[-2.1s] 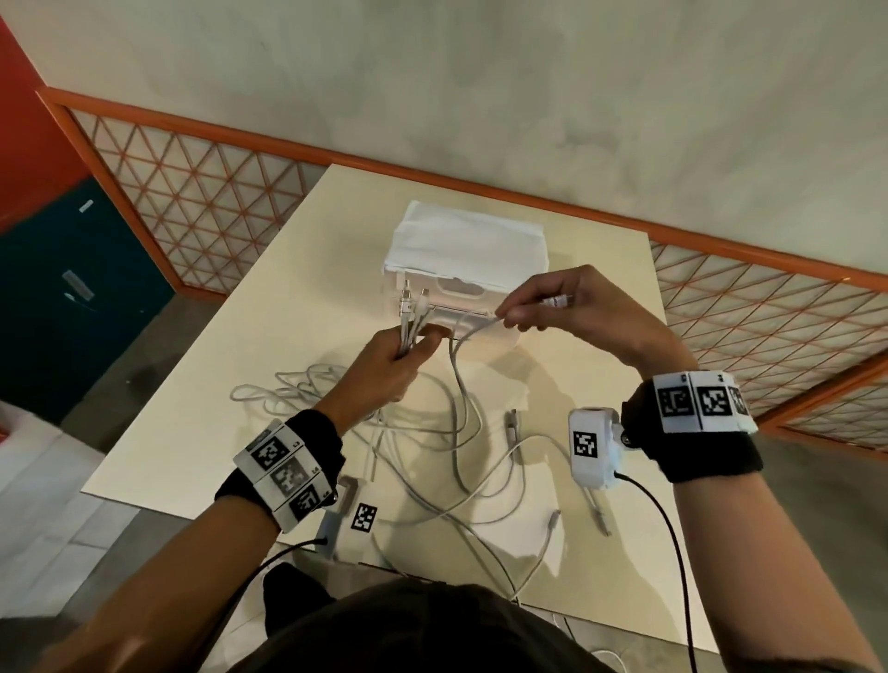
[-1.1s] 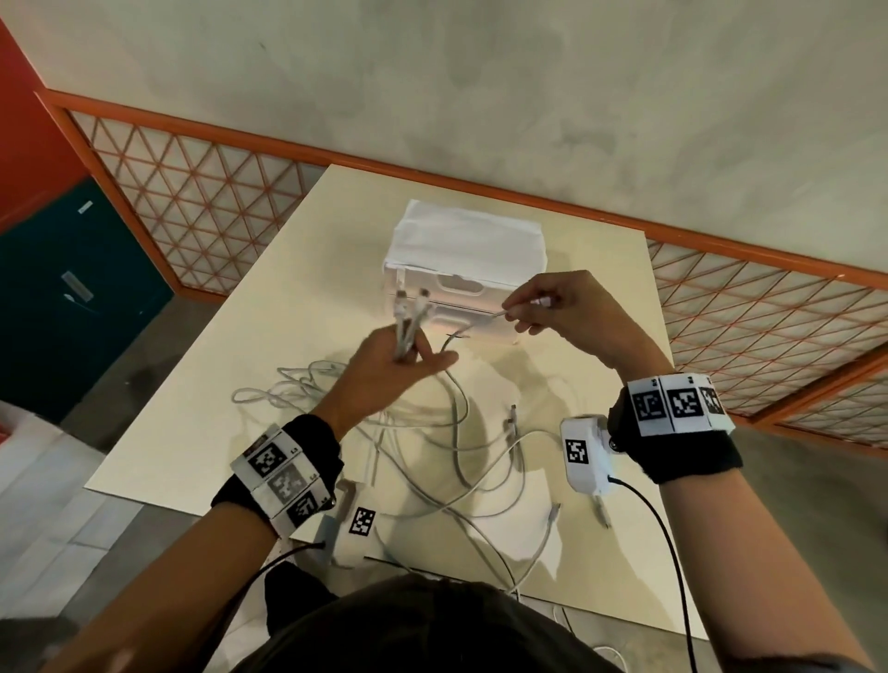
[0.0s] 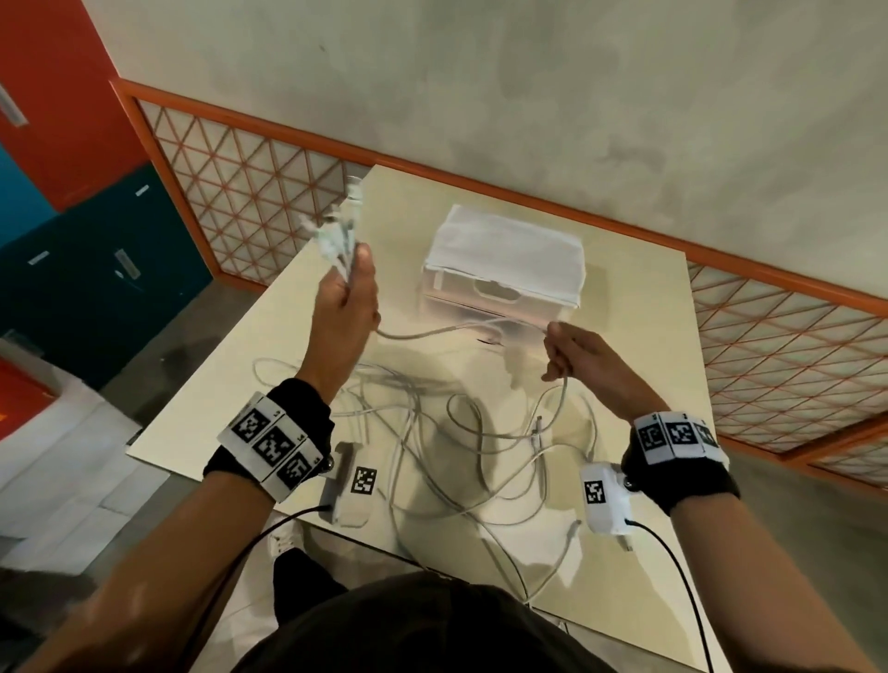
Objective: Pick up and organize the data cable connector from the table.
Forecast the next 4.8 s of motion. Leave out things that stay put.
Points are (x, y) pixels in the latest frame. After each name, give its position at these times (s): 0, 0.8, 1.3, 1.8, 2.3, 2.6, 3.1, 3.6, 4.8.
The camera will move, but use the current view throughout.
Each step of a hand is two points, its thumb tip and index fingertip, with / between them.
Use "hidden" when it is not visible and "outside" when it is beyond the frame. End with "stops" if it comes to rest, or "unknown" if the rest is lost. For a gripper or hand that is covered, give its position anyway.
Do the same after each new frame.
bunch of white data cables: (413, 419) (416, 414) (419, 416) (414, 425) (415, 435) (414, 439) (416, 441) (424, 443) (425, 415)
left hand: (362, 249)/(367, 294) (351, 254)/(362, 271) (360, 285)/(359, 298) (369, 281)/(389, 305) (435, 322)/(447, 353) (446, 328)/(465, 361) (456, 333)/(477, 372) (480, 354)/(466, 381) (494, 347)/(466, 366)
right hand: (546, 325)/(549, 356) (536, 348)/(555, 386) (618, 214)/(611, 240) (528, 426)/(528, 437) (473, 301)/(465, 301) (452, 308)/(448, 289) (465, 319)/(458, 316) (474, 313)/(464, 324) (495, 307)/(482, 295)

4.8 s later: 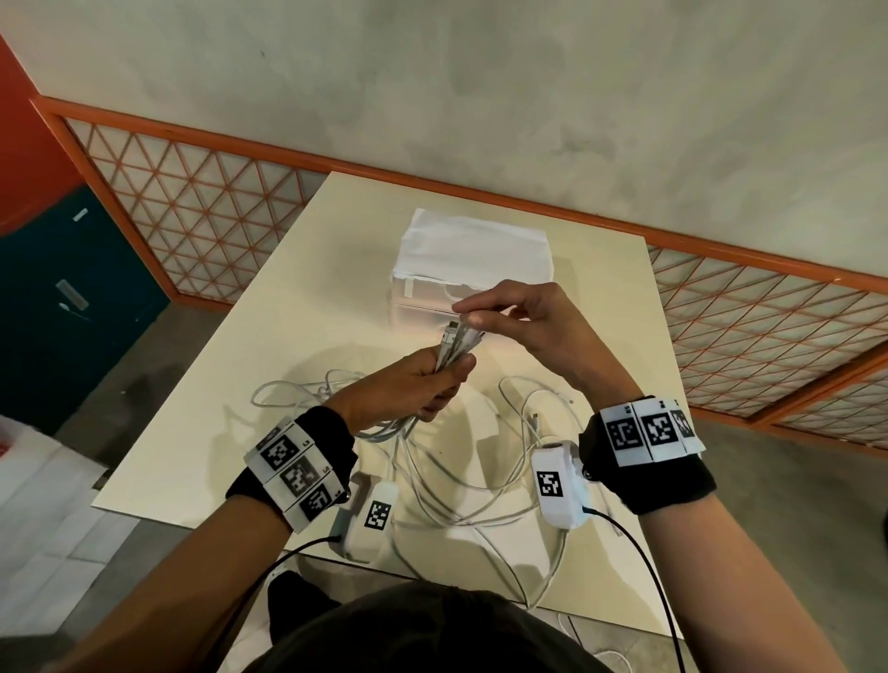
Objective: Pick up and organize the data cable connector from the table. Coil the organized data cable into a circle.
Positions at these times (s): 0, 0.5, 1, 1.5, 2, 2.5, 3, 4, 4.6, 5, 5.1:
bunch of white data cables: (411, 433) (408, 432) (412, 425) (433, 369) (457, 374) (483, 379) (484, 323) (450, 333) (400, 282) (415, 311) (408, 328)
left hand: (473, 355)/(447, 378) (466, 336)/(453, 369) (475, 339)/(484, 323) (460, 283)/(455, 300) (407, 301)/(409, 313) (438, 297)/(426, 352) (375, 212)/(363, 262) (419, 255)/(417, 284) (318, 222)/(325, 253) (360, 237)/(359, 268) (373, 243)/(374, 276)
right hand: (470, 316)/(456, 305) (471, 320)/(463, 304) (452, 317)/(455, 311) (411, 397)/(403, 383) (454, 295)/(456, 338) (444, 294)/(464, 336) (453, 337)/(488, 357) (427, 374)/(470, 391) (550, 310)/(583, 321) (562, 298)/(587, 300) (530, 356)/(553, 348)

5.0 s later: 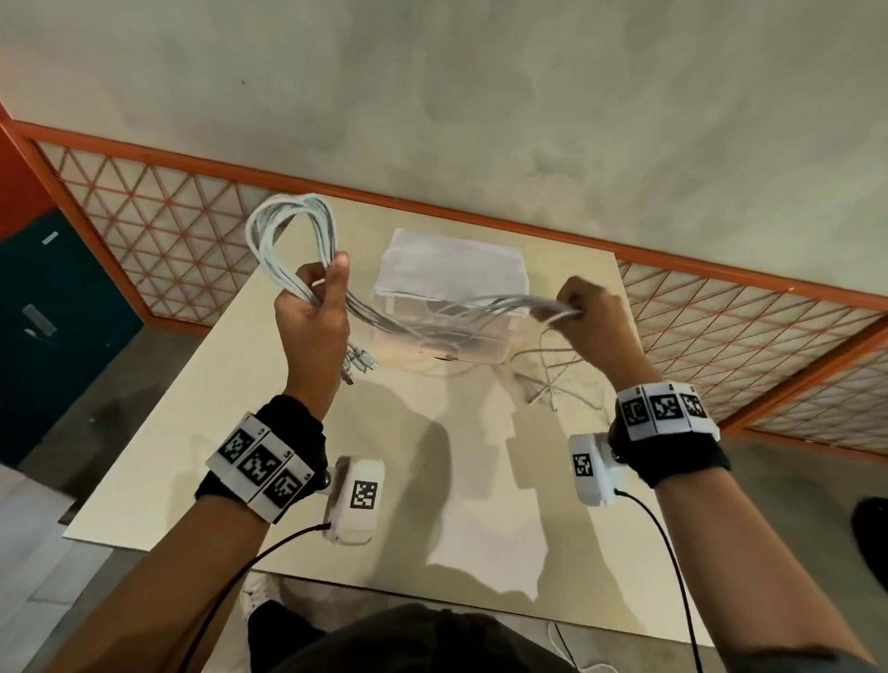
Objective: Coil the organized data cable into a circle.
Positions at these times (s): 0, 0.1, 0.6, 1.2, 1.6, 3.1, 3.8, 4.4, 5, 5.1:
bunch of white data cables: (395, 326) (389, 342) (412, 374) (469, 367) (481, 350) (402, 322) (374, 342) (370, 330) (421, 324) (425, 325)
left hand: (341, 256)/(340, 286) (354, 262)/(355, 292) (428, 315)/(415, 341) (456, 360)/(438, 368) (410, 289)/(402, 336) (367, 262)/(382, 290) (292, 245)/(317, 268) (362, 230)/(371, 268) (436, 279)/(424, 310) (441, 281)/(429, 313)
right hand: (535, 311)/(558, 312) (507, 367)/(529, 358) (534, 397)/(496, 323) (447, 298)/(470, 339) (471, 289)/(486, 326) (419, 310)/(409, 347) (429, 363)/(417, 392) (425, 358)/(452, 387) (442, 326)/(447, 326) (441, 328)/(448, 327)

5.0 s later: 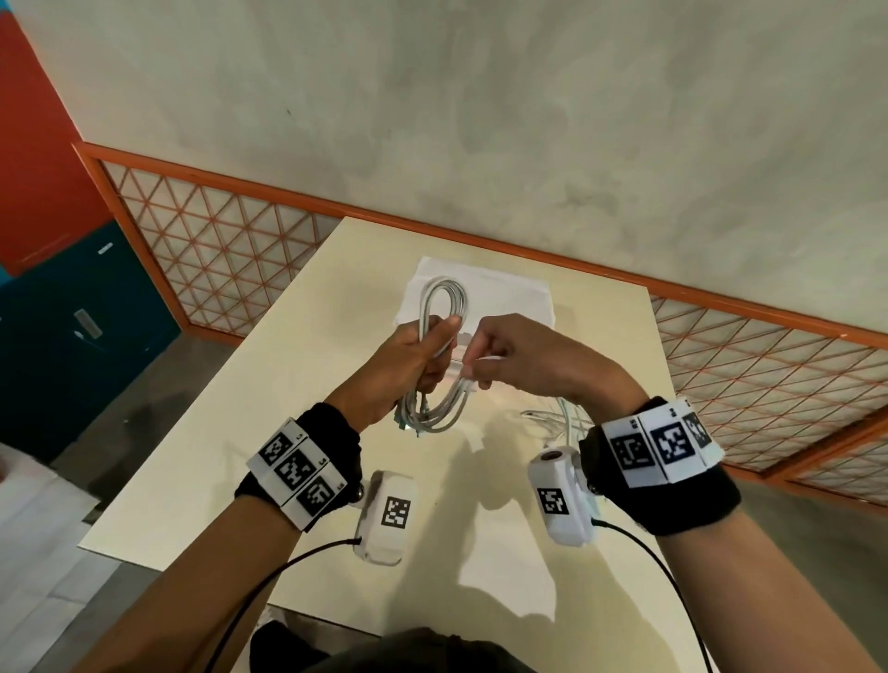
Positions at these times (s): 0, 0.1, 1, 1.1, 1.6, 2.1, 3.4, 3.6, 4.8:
bunch of white data cables: (438, 364) (442, 365) (456, 387) (451, 384) (458, 391) (454, 395) (460, 387) (447, 378) (454, 376)
left hand: (457, 318)/(443, 350) (462, 320)/(447, 353) (480, 352)/(478, 391) (479, 346)/(474, 385) (483, 351)/(499, 399) (481, 350)/(478, 396) (475, 364)/(470, 402) (461, 346)/(461, 387) (478, 342)/(483, 371)
right hand: (460, 367)/(466, 367) (459, 369)/(466, 369) (458, 389)/(475, 364) (456, 368)/(485, 353) (469, 350)/(505, 387) (486, 339)/(525, 384) (517, 300)/(537, 353) (518, 330)/(504, 363) (477, 315)/(445, 333)

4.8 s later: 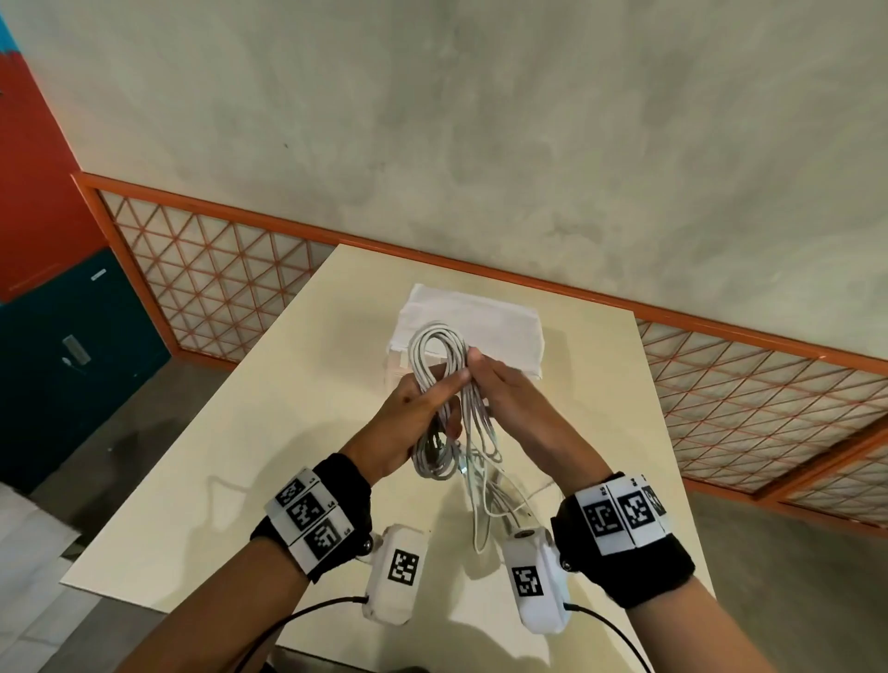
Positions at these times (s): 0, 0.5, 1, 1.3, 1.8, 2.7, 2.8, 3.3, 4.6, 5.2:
bunch of white data cables: (447, 402) (401, 370) (410, 363) (401, 353) (393, 356) (386, 374) (396, 374) (440, 384) (466, 451) (460, 463)
left hand: (470, 369)/(474, 397) (414, 333)/(430, 354) (413, 319)/(432, 340) (399, 318)/(414, 339) (391, 313)/(405, 331) (399, 318)/(406, 342) (413, 322)/(418, 347) (464, 340)/(476, 378) (493, 431)/(488, 461) (516, 426)/(488, 471)
right hand: (467, 343)/(438, 360) (446, 393)/(447, 403) (417, 410)/(432, 408) (435, 400)/(446, 422) (400, 419)/(405, 420) (470, 436)/(477, 460) (474, 421)/(473, 430) (457, 409)/(478, 368) (473, 377)/(515, 402) (452, 368)/(489, 355)

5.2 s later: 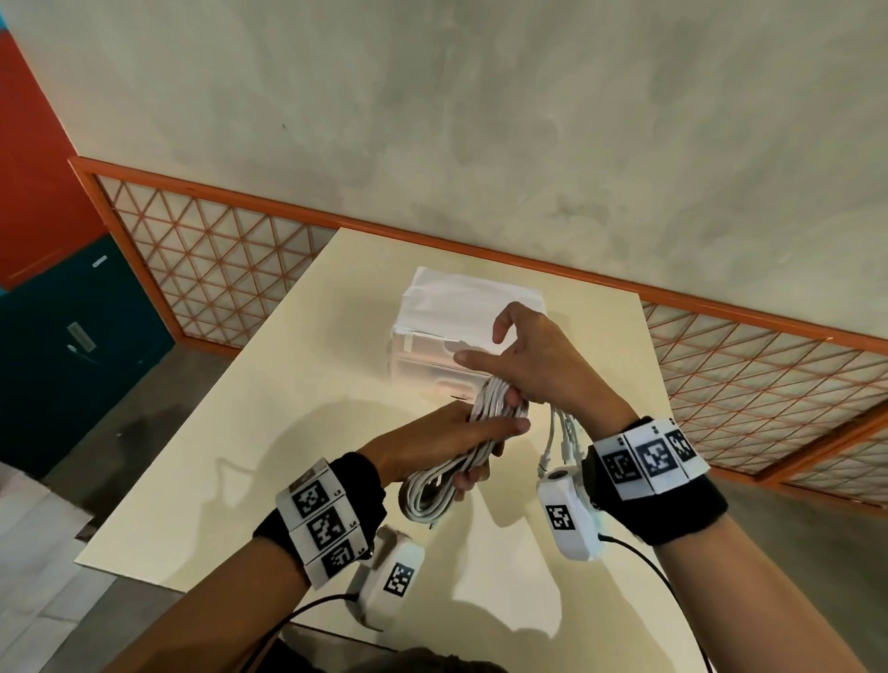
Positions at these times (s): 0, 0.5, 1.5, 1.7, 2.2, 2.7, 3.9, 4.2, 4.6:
bunch of white data cables: (466, 444) (456, 417) (460, 407) (462, 408) (455, 413) (455, 404) (454, 408) (452, 424) (462, 424)
left hand: (522, 407)/(494, 452) (477, 378)/(482, 415) (481, 382)/(490, 410) (483, 384)/(496, 394) (479, 387)/(487, 402) (474, 375)/(492, 364) (447, 323)/(450, 340) (430, 308)/(434, 354) (467, 338)/(456, 358)
right hand: (457, 350)/(495, 337) (504, 348)/(511, 354) (487, 353)/(484, 338) (484, 353)/(482, 335) (475, 351)/(480, 338) (426, 433)/(424, 416) (432, 440)/(444, 443) (431, 453)/(445, 455) (441, 459)/(454, 459)

